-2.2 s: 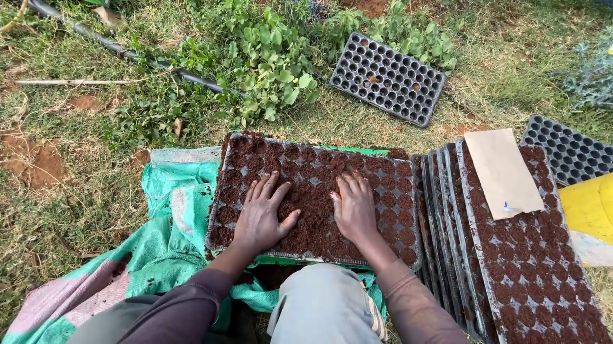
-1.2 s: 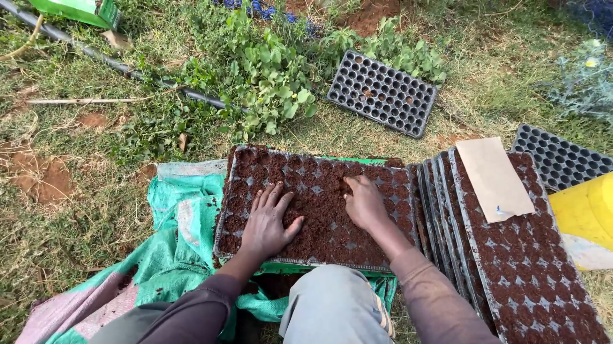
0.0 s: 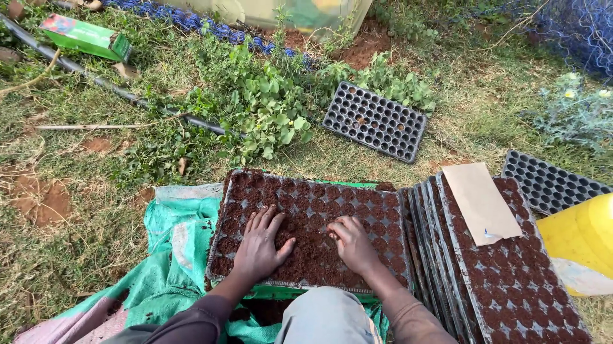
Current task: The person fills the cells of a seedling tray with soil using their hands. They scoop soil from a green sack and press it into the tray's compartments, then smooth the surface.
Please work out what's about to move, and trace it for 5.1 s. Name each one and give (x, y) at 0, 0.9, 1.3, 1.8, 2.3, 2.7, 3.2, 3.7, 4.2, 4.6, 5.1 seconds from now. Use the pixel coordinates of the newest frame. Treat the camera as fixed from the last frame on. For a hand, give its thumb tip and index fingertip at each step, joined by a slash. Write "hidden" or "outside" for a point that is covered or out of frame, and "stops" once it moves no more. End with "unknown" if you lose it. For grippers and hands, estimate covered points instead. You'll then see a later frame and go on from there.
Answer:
loose brown potting soil: (314, 247) (314, 248) (299, 251) (333, 246) (329, 246) (334, 242) (336, 240) (312, 246) (326, 251) (328, 253) (335, 245)
right hand: (339, 235)/(329, 231) (327, 219)/(335, 202) (302, 237)/(297, 226) (361, 206)/(357, 214) (354, 207)/(353, 198) (374, 200)/(355, 192) (370, 201)/(356, 198) (325, 226)/(319, 216) (357, 230)/(352, 224) (358, 242)/(364, 226) (378, 241)/(367, 230)

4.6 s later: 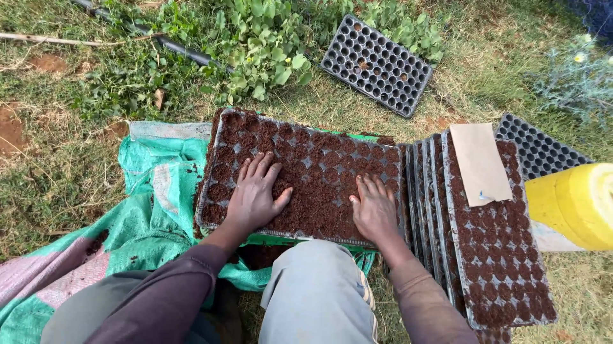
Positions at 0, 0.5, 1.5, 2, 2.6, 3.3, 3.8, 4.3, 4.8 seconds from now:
loose brown potting soil: (321, 205) (326, 198) (306, 198) (316, 199) (316, 200) (295, 187) (313, 200) stops
right hand: (352, 197)/(359, 181) (371, 197)/(360, 184) (318, 185)/(318, 180) (368, 187)/(361, 169) (367, 186)/(356, 173) (308, 172)/(304, 161) (368, 152)/(368, 144) (383, 164)/(367, 147) (379, 161)/(363, 148)

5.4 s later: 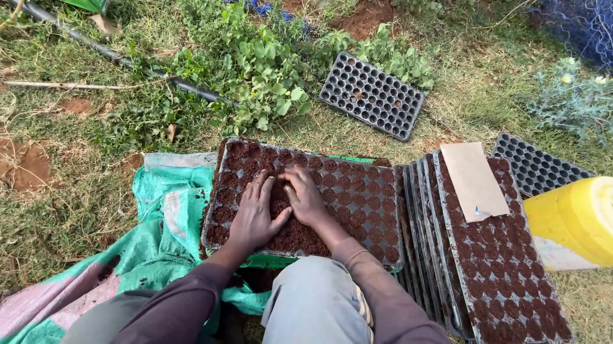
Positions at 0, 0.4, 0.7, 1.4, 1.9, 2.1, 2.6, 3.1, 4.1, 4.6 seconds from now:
loose brown potting soil: (284, 212) (314, 222) (311, 217) (304, 216) (310, 217) (286, 216) (295, 215) (297, 214) (298, 211) (301, 217)
left hand: (293, 208)/(275, 180) (294, 211)/(279, 184) (294, 210)/(280, 186) (293, 210)/(282, 188) (290, 210)/(281, 190) (282, 206)/(279, 189) stops
right hand: (287, 185)/(280, 175) (338, 196)/(331, 189) (329, 191)/(320, 172) (322, 187)/(314, 192) (338, 209)/(352, 198) (288, 194)/(299, 180) (305, 197)/(302, 188) (304, 200)/(313, 181) (311, 178)/(324, 167) (327, 208)/(316, 200)

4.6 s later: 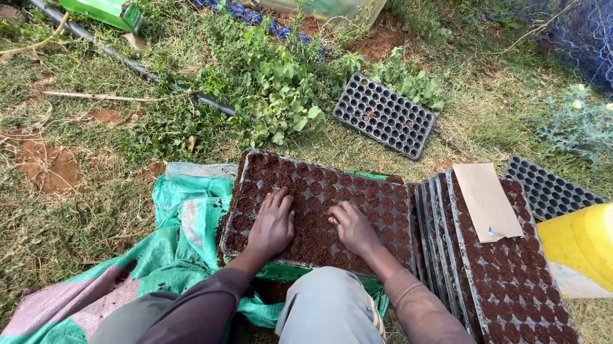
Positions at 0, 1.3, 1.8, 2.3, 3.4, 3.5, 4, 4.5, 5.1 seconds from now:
loose brown potting soil: (313, 227) (315, 224) (304, 228) (317, 233) (313, 226) (315, 226) (317, 223) (302, 221) (317, 227)
right hand: (339, 220)/(329, 212) (336, 192)/(327, 186) (317, 181)/(322, 174) (329, 207)/(329, 199) (328, 205)/(314, 198) (337, 201)/(316, 192) (333, 196)/(313, 191) (304, 184)/(313, 172) (327, 202)/(322, 195)

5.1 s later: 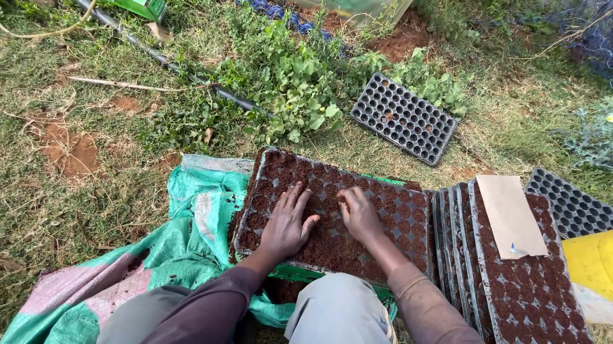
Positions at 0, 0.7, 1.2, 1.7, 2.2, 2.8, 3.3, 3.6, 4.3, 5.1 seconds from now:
loose brown potting soil: (330, 229) (329, 223) (318, 224) (322, 224) (309, 235) (325, 226) (320, 233) (319, 230) (312, 223) (293, 206)
left hand: (319, 216)/(308, 193) (315, 213)/(308, 196) (314, 216)/(307, 196) (313, 215)/(306, 194) (310, 215)/(305, 189) (314, 210)/(308, 197) (312, 214)/(308, 199) (314, 212)/(309, 198) (312, 211)/(309, 198) (287, 195)/(295, 184)
right hand: (342, 204)/(338, 197) (335, 188)/(331, 181) (327, 189)/(328, 178) (333, 190)/(346, 174) (307, 220)/(302, 208) (338, 202)/(339, 186) (334, 221)/(326, 215) (338, 219)/(325, 203) (319, 208)/(324, 195) (295, 222)/(297, 188)

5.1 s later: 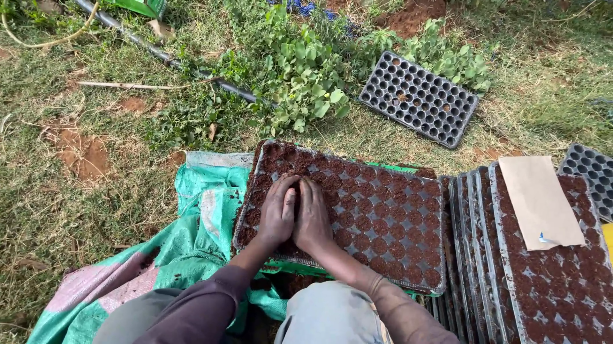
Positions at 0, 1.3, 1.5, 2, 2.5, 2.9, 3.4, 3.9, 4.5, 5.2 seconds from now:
loose brown potting soil: (297, 203) (316, 219) (314, 205) (306, 206) (309, 204) (299, 208) (300, 214) (297, 214) stops
left hand: (290, 191)/(298, 179) (300, 196)/(300, 187) (304, 192)/(303, 184) (299, 205)/(291, 200) (305, 237)/(300, 236) (317, 267)/(316, 266) (310, 253)/(310, 258) (310, 253)/(314, 255) (300, 259)/(300, 256) (307, 250)/(308, 252)
right hand: (301, 218)/(302, 182) (352, 224)/(330, 214) (341, 243)/(327, 218) (343, 251)/(325, 233) (353, 237)/(365, 224) (332, 233)/(336, 216) (345, 249)/(324, 233) (344, 249)/(321, 243) (325, 253)/(321, 249) (352, 259)/(324, 253)

